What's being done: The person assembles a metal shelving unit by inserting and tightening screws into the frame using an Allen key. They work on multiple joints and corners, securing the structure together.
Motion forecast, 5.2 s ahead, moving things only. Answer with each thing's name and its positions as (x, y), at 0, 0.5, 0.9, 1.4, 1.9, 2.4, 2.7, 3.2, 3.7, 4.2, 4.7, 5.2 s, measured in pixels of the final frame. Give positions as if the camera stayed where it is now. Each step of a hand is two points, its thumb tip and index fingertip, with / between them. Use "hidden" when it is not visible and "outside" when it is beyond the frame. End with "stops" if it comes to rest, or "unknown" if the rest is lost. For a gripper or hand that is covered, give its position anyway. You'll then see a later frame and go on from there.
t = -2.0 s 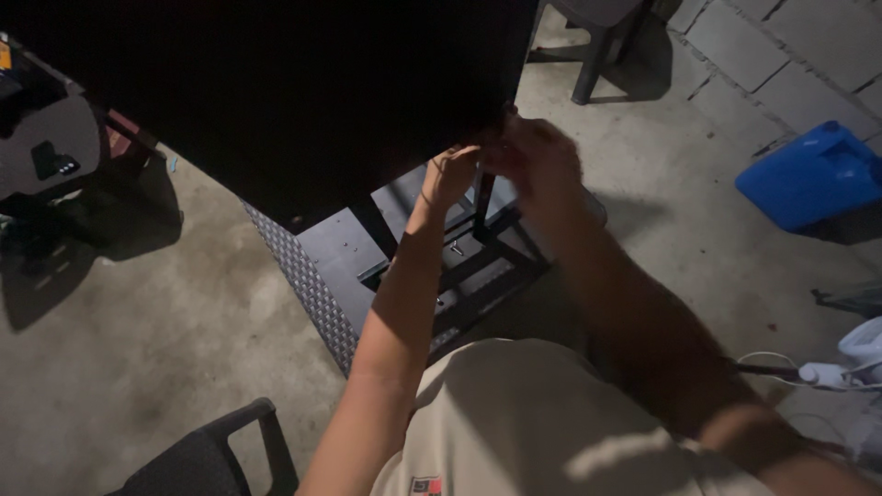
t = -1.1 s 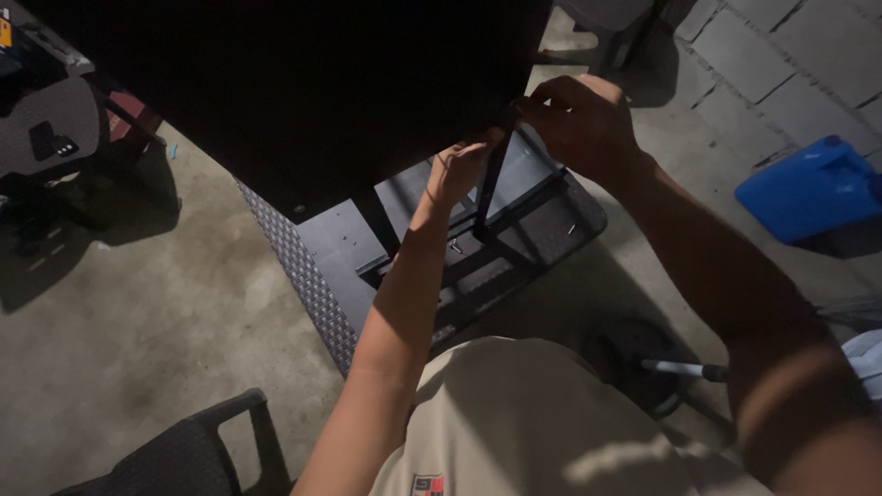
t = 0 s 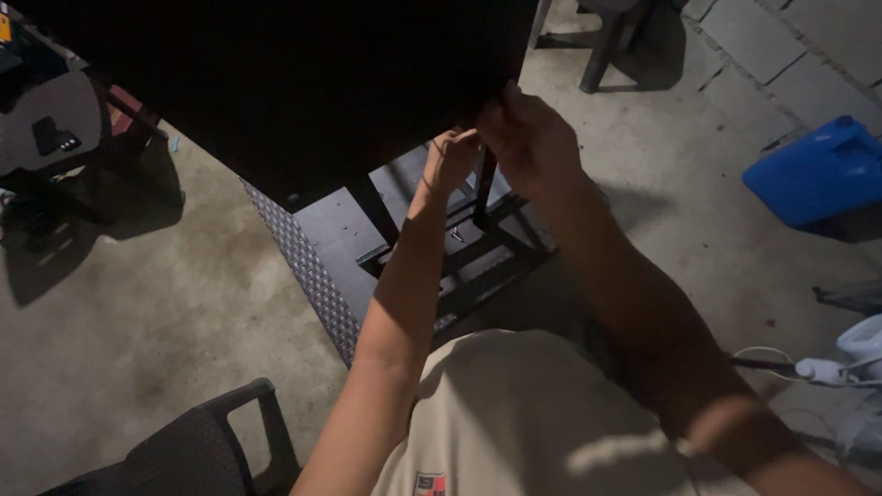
silver Allen key: hidden (513, 89) (517, 88) (517, 92) (518, 95) (515, 94) (518, 88) (518, 91) (519, 94) (510, 90) (512, 97) (500, 112)
left hand: (475, 139)/(485, 136) (479, 129)/(488, 126) (493, 126)/(495, 130) (491, 121)/(494, 124) (496, 118)/(499, 121) (493, 120)/(495, 126) (490, 124)/(492, 123) (488, 120)/(490, 132) (491, 121)/(496, 119) (487, 127)/(495, 122) stops
right hand: (524, 78)/(512, 86) (513, 92)/(514, 84) (513, 90)/(529, 86) (514, 89)/(509, 95) (522, 101)/(529, 94) (518, 89)/(512, 86) (511, 89)/(525, 85) (516, 87)/(532, 84) (522, 86)/(530, 87) (516, 95)/(516, 105) (515, 104)/(518, 111) (516, 88)/(503, 125)

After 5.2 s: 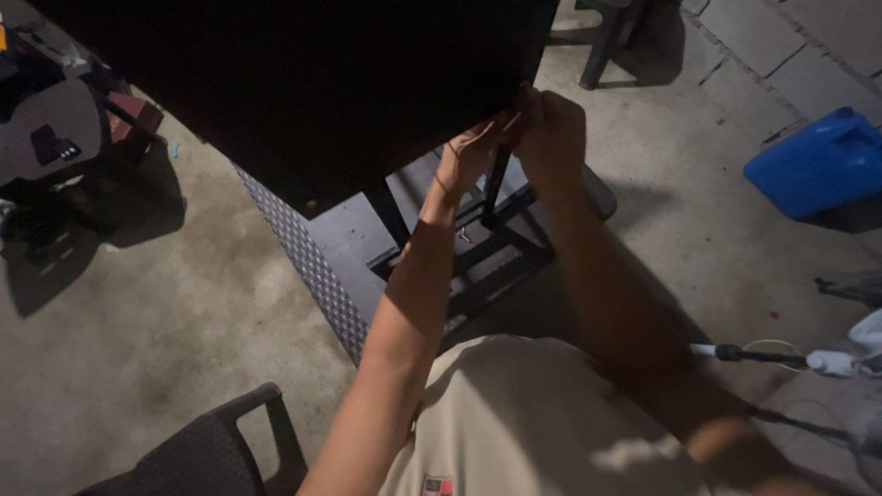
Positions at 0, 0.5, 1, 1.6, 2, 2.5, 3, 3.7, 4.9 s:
silver Allen key: (515, 114) hidden hidden (529, 103) (530, 94) (532, 94) (524, 92) (527, 94) (532, 95)
left hand: (495, 127)/(504, 126) (490, 134)/(495, 135) (494, 137)/(503, 139) (507, 124)/(515, 120) (503, 120)/(517, 113) (504, 119)/(513, 114) (503, 123)/(515, 110) (511, 119)/(513, 109) (505, 119)/(510, 120)
right hand: (532, 90)/(519, 127) (525, 92)/(508, 117) (541, 89)/(520, 93) (533, 100)/(532, 97) (541, 93)/(531, 96) (532, 94)/(528, 96) (540, 88)/(534, 85) (539, 88)/(531, 82) (536, 94)/(540, 91)

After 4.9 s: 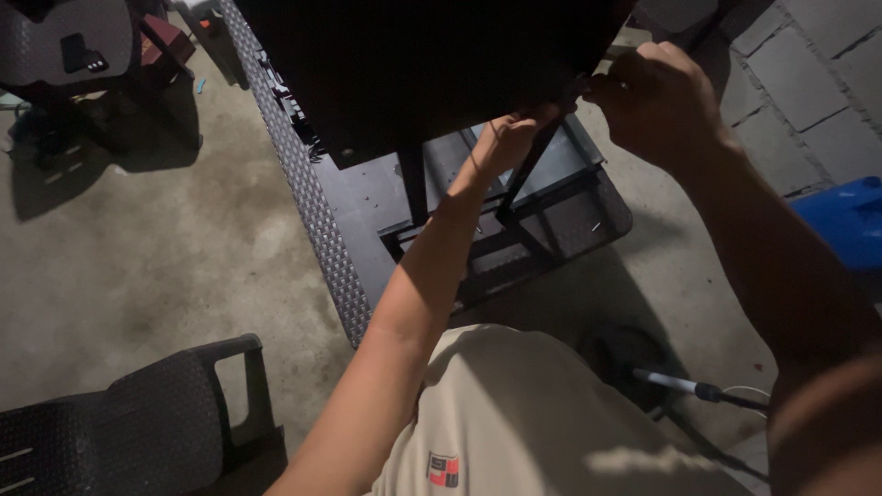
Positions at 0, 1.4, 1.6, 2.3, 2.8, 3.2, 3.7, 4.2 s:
silver Allen key: (584, 85) hidden (585, 86) (575, 105) (563, 109) (556, 106) (596, 89) (628, 75)
left hand: (546, 110)/(549, 113) (540, 113)/(542, 118) (548, 110)/(555, 103) (535, 125)/(536, 130) (534, 124)/(538, 129) (528, 123)/(540, 121) (562, 161)/(557, 165) (613, 125)/(606, 128)
right hand: (589, 85)/(594, 84) (591, 81)/(610, 74) (598, 88)/(618, 73) (585, 100)/(584, 98) (582, 83)/(568, 111) (576, 100)/(559, 106) (588, 101)/(578, 123) (631, 63)/(623, 73)

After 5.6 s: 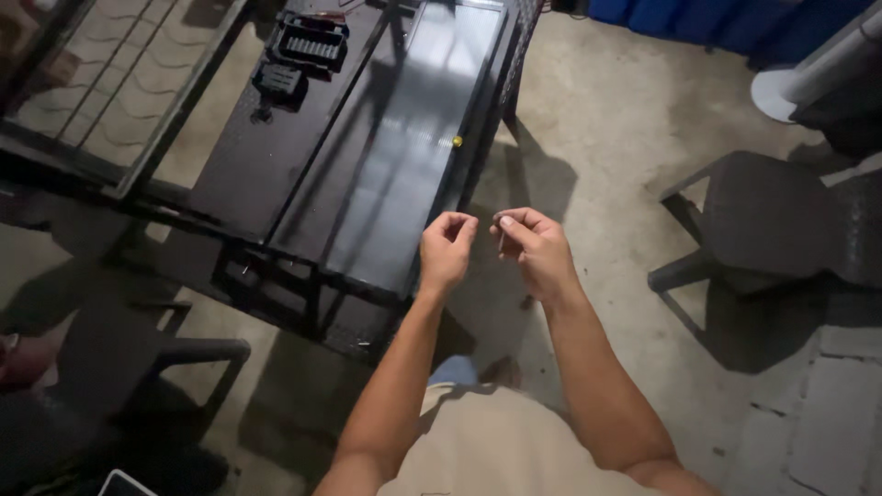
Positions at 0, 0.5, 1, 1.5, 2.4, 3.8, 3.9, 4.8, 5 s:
silver Allen key: (498, 225) (506, 77) outside outside outside outside outside outside outside
left hand: (473, 219)/(472, 223) (483, 66)/(480, 75) outside outside outside outside outside outside outside
right hand: (507, 218)/(499, 219) (513, 75)/(507, 77) outside outside outside outside outside outside outside

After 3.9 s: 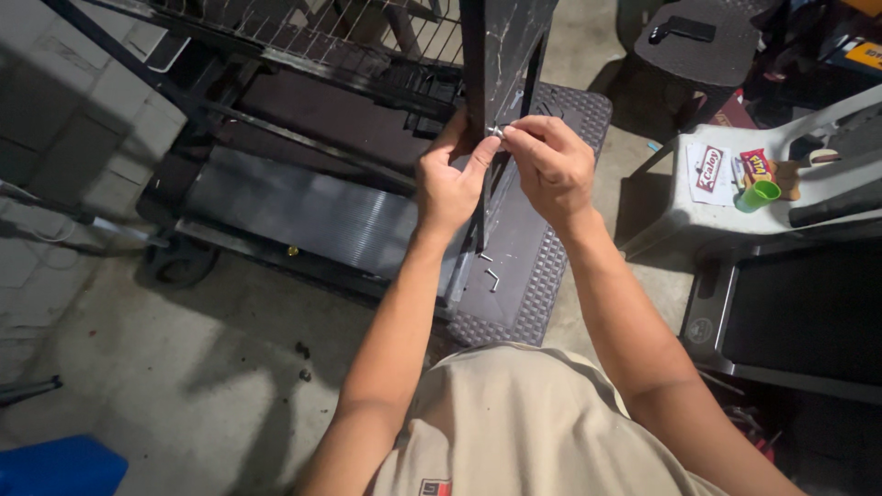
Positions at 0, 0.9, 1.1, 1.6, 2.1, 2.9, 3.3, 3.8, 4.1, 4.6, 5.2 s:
silver Allen key: (503, 134) (503, 131) (501, 132) (501, 135) (506, 146) (509, 127) (522, 111) (514, 124) (509, 128) (504, 134) (491, 133)
left hand: (494, 138)/(473, 103) (493, 142)/(477, 103) (494, 143)/(480, 105) (492, 141)/(479, 104) (491, 143)/(475, 98) (494, 150)/(477, 107) (493, 147)/(476, 105) (493, 146)/(477, 101) (493, 148)/(475, 103) (498, 160)/(470, 101) (500, 170)/(468, 103)
right hand: (509, 138)/(507, 129) (509, 132)/(510, 125) (499, 131)/(507, 123) (503, 138)/(507, 131) (516, 131)/(516, 128) (515, 120)/(513, 126) (516, 103)/(529, 81) (517, 134)/(519, 85) (510, 133)/(507, 99) (510, 131)/(518, 129) (496, 157)/(492, 138)

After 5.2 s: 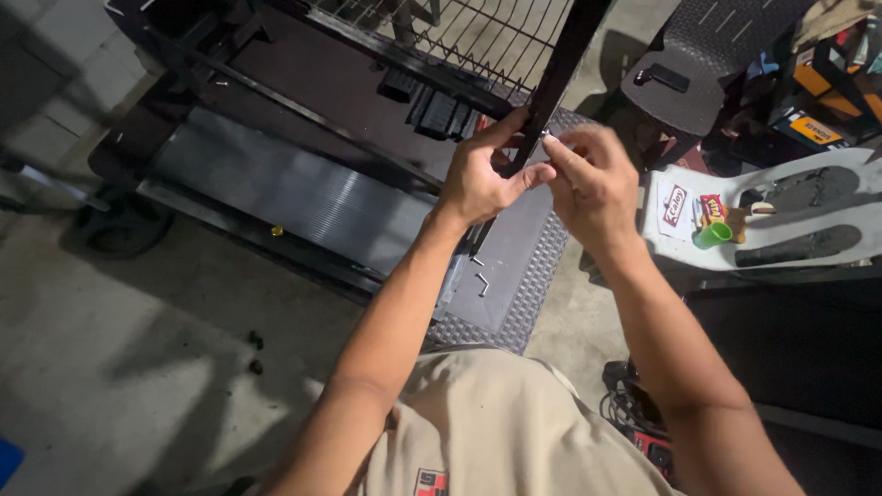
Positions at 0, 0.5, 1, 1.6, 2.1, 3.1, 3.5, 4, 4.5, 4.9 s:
silver Allen key: (550, 138) (565, 127) (564, 128) (553, 140) (552, 150) (560, 135) (563, 133) (556, 135) (550, 147) (551, 144)
left hand: (554, 174)/(533, 104) (542, 155)/(533, 104) (545, 155)/(535, 106) (550, 172)/(531, 104) (557, 178)/(533, 105) (552, 151)/(534, 104) (551, 138)/(538, 109) (535, 152)/(529, 106) (549, 178)/(528, 108) (555, 165)/(533, 104)
right hand: (549, 161)/(551, 143) (574, 111)/(581, 98) (567, 137)/(564, 113) (556, 139)/(553, 139) (567, 135)/(557, 131) (570, 113)/(572, 107) (567, 146)/(574, 110) (562, 138)/(566, 132) (561, 143)/(554, 169) (560, 141)/(558, 160)

